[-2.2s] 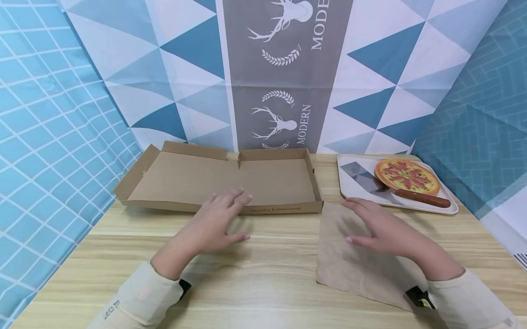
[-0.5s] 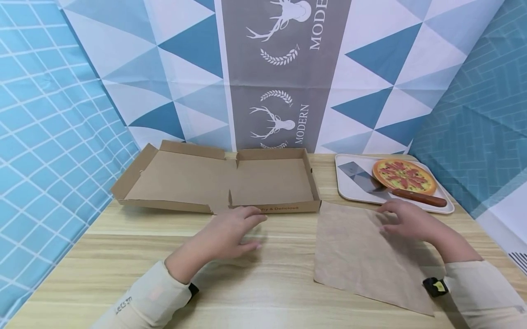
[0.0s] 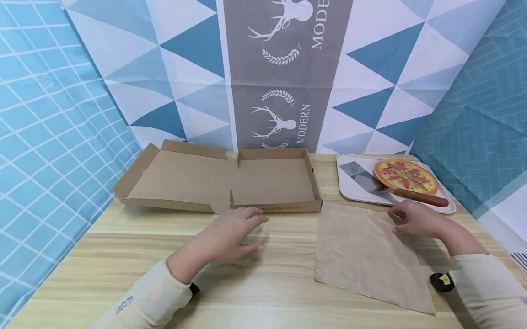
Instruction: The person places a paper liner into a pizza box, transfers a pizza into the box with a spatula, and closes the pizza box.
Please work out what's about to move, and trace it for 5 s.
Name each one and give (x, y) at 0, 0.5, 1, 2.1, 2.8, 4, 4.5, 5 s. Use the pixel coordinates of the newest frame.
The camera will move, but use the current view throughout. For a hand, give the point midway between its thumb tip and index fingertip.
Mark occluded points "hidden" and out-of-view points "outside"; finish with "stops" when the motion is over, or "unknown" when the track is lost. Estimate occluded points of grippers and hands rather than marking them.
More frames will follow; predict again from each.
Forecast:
brown paper liner: (366, 254) (368, 254) (377, 259) (368, 263) (344, 248) (313, 215) (294, 201) (284, 188)
left hand: (259, 233) (260, 235) (260, 236) (262, 235) (275, 249) (259, 225) (244, 215) (232, 203)
right hand: (388, 226) (388, 227) (388, 226) (385, 219) (378, 213) (355, 187) (333, 170) (329, 164)

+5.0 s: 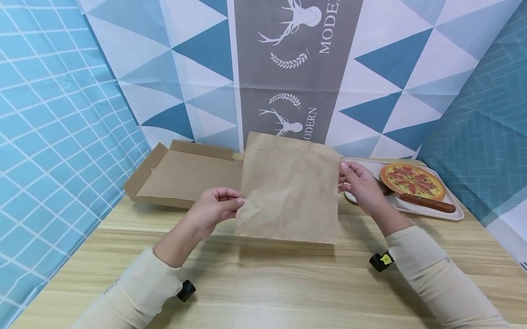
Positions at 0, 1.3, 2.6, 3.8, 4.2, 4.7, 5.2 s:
brown paper liner: (290, 188) (274, 158) (284, 169) (282, 174) (283, 178) stops
left hand: (239, 203) (235, 162) (248, 169) (246, 173) (248, 175) (244, 179) (243, 181)
right hand: (335, 166) (321, 188) stops

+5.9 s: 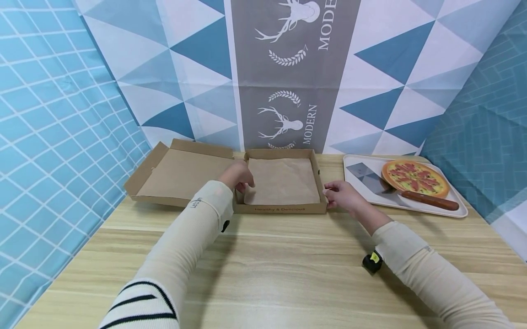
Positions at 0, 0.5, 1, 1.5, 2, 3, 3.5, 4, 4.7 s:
left hand: (246, 183) (246, 184) (248, 182) (245, 180) (242, 182) (254, 195) (264, 206) (269, 212) (271, 218)
right hand: (321, 190) (321, 189) (322, 187) (328, 187) (334, 188) (360, 193) (377, 197) (405, 203) (433, 206)

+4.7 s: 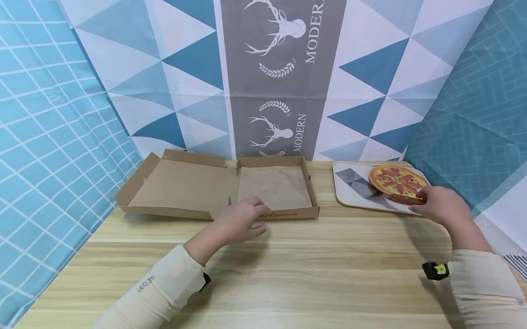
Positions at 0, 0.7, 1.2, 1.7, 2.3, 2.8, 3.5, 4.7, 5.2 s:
metal spatula with wooden handle: (382, 195) (382, 194) (380, 192) (377, 187) (351, 188) (324, 197) (284, 209) (291, 203) (313, 193)
left hand: (265, 223) (264, 225) (267, 225) (272, 226) (284, 227) (300, 225) (304, 216) (313, 219) (332, 212)
right hand: (417, 207) (410, 203) (409, 202) (406, 196) (385, 195) (356, 203) (319, 217) (320, 228) (340, 219)

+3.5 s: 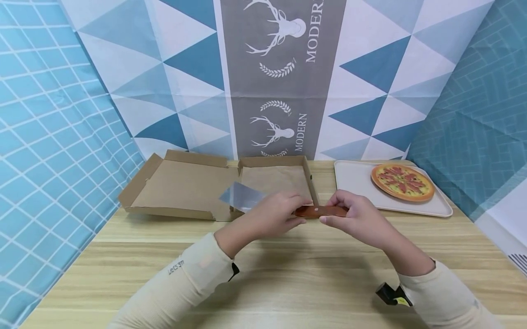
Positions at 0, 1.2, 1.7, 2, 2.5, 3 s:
metal spatula with wooden handle: (283, 208) (290, 202) (313, 192) (333, 189) (372, 197) (390, 201)
left hand: (305, 216) (314, 218) (333, 211) (336, 207) (342, 213) (357, 211)
right hand: (319, 216) (321, 227) (341, 218) (359, 215) (397, 219) (416, 222)

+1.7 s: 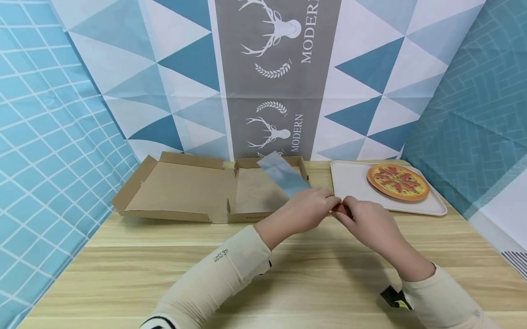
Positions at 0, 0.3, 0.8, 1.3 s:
metal spatula with wooden handle: (310, 193) (330, 189) (369, 197) (386, 200)
left hand: (330, 212) (334, 208) (339, 213) (354, 211)
right hand: (338, 218) (356, 215) (393, 219) (413, 221)

